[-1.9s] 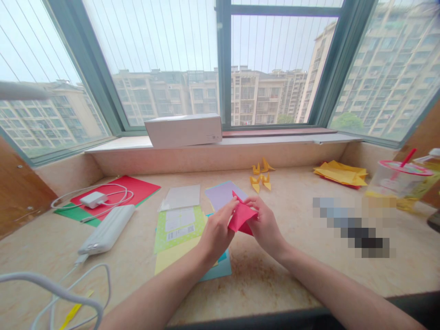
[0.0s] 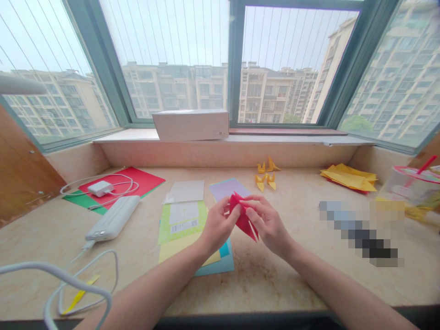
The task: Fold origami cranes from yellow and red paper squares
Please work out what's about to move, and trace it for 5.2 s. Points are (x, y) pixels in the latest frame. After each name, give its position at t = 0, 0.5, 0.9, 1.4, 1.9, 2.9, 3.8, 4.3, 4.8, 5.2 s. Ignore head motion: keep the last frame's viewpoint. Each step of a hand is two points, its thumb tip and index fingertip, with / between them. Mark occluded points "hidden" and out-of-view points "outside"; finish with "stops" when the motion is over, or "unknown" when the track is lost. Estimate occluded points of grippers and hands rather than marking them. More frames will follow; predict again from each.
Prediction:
red origami paper: (242, 215) (244, 218) (245, 217) (247, 217) (246, 221) (255, 217) stops
left hand: (243, 205)/(245, 206) (237, 201)/(237, 200) (234, 200)/(235, 197) (237, 211)/(238, 207) (240, 217)/(249, 215) (247, 211)/(244, 210) (244, 209)/(241, 204) (242, 204)/(240, 207) (237, 199)/(238, 200) (242, 206)/(239, 207)
right hand: (249, 210)/(238, 203) (250, 205)/(238, 208) (246, 208)/(238, 206) (250, 214)/(245, 207) (250, 219)/(245, 207) (257, 210)/(255, 210) (259, 203)/(256, 205) (259, 204)/(256, 204) (258, 203)/(257, 206) (257, 205)/(256, 200)

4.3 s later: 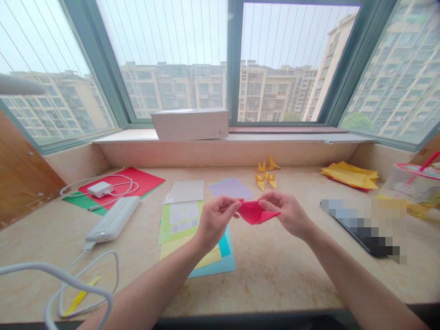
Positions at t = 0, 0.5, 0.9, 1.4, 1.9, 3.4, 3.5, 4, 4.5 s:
red origami paper: (256, 212) (258, 211) (256, 213) (257, 219) (258, 224) (256, 215) (255, 216) (256, 219) (258, 226)
left hand: (242, 203)/(241, 207) (238, 198)/(238, 200) (243, 206)/(239, 207) (247, 213)/(251, 211) (250, 217)/(254, 215) (242, 206)/(241, 207) (243, 206)/(242, 207) (244, 207)/(242, 209) (247, 210)/(246, 213)
right hand: (260, 203)/(257, 204) (259, 202)/(258, 205) (258, 204)/(256, 199) (258, 207)/(257, 206) (256, 212)/(253, 209) (259, 204)/(257, 202) (257, 208)/(254, 201) (255, 210)/(252, 208) (252, 214)/(248, 213)

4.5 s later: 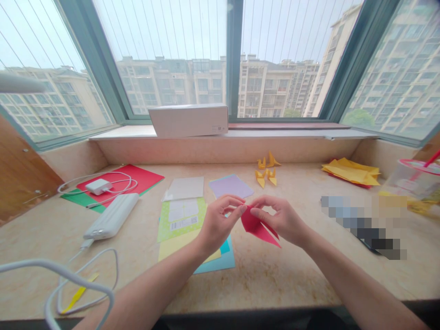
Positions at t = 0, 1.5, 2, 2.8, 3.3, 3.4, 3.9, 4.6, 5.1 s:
red origami paper: (257, 224) (257, 226) (260, 225) (261, 221) (259, 218) (259, 221) (256, 217) (248, 205) (253, 203)
left hand: (246, 207)/(246, 210) (244, 205)/(248, 210) (249, 211)/(245, 212) (248, 208)/(245, 208) (245, 205)/(242, 201) (247, 208)/(246, 203) (246, 209)/(248, 209) (246, 203)/(245, 208) (250, 208)/(255, 208)
right hand: (251, 211)/(247, 210) (250, 215)/(245, 210) (251, 213)/(247, 209) (253, 211)/(247, 207) (256, 208)/(251, 204) (256, 209)/(251, 204) (258, 206)/(252, 205) (258, 213)/(261, 211) (260, 203)/(261, 191)

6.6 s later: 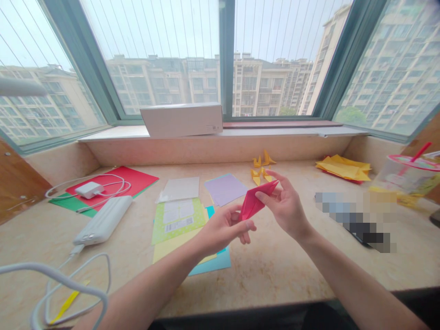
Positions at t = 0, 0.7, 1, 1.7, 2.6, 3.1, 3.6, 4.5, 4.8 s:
red origami paper: (255, 201) (252, 195) (253, 193) (248, 196) (251, 200) (253, 202) (250, 195) (226, 199) (228, 202)
left hand: (257, 223)/(257, 212) (239, 200)/(241, 207) (237, 199)/(240, 211) (245, 204)/(244, 212) (248, 211)/(253, 211) (249, 212)/(250, 220) (237, 199)/(239, 214) (227, 191)/(230, 189) (229, 193)/(228, 189)
right hand: (258, 192)/(265, 172) (258, 191)/(263, 183) (260, 189)/(262, 184) (250, 200)/(247, 197) (256, 191)/(248, 195) (270, 182)/(257, 190) (269, 181)/(257, 188) (246, 218)/(232, 211) (249, 215)/(236, 209)

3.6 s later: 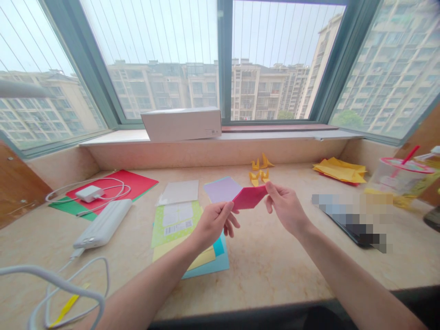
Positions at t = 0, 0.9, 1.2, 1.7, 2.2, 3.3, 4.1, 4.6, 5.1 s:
red origami paper: (248, 198) (225, 202) (227, 205) (232, 212) (235, 209) (241, 212) (237, 204) (239, 202) (240, 208)
left hand: (235, 201)/(238, 216) (226, 194)/(229, 192) (227, 196)/(227, 192) (233, 202)/(235, 202) (235, 204)/(237, 198) (242, 214)/(239, 190) (235, 204)/(239, 201) (237, 206)/(237, 192) (241, 212)/(238, 196)
right hand: (266, 183)/(255, 190) (244, 220)/(230, 214) (247, 217)/(234, 212) (243, 222)/(236, 221) (245, 217)/(240, 218) (244, 210)/(243, 204) (248, 207)/(239, 207) (246, 208)/(240, 202) (246, 205)/(243, 199)

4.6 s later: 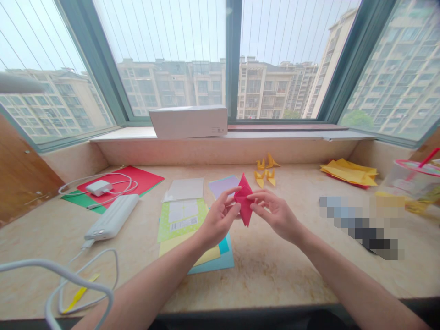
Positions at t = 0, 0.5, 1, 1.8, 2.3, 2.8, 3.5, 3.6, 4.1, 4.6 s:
red origami paper: (245, 201) (246, 207) (244, 217) (235, 199) (240, 184) (244, 202) (246, 202) (245, 201) (244, 196) (242, 195)
left hand: (243, 204)/(243, 190) (247, 210)/(244, 194) (250, 219)/(248, 219) (224, 185)/(223, 189) (236, 194)/(236, 192) (246, 209)/(247, 210) (244, 204)/(246, 207) (243, 201)/(244, 206) (246, 205)/(243, 206) (243, 199)/(242, 201)
right hand: (252, 207)/(246, 200) (252, 204)/(248, 198) (252, 203)/(249, 204) (251, 209)/(247, 206) (250, 201)/(246, 200) (248, 204)/(245, 200) (249, 202)/(245, 198) (250, 200)/(246, 197) stops

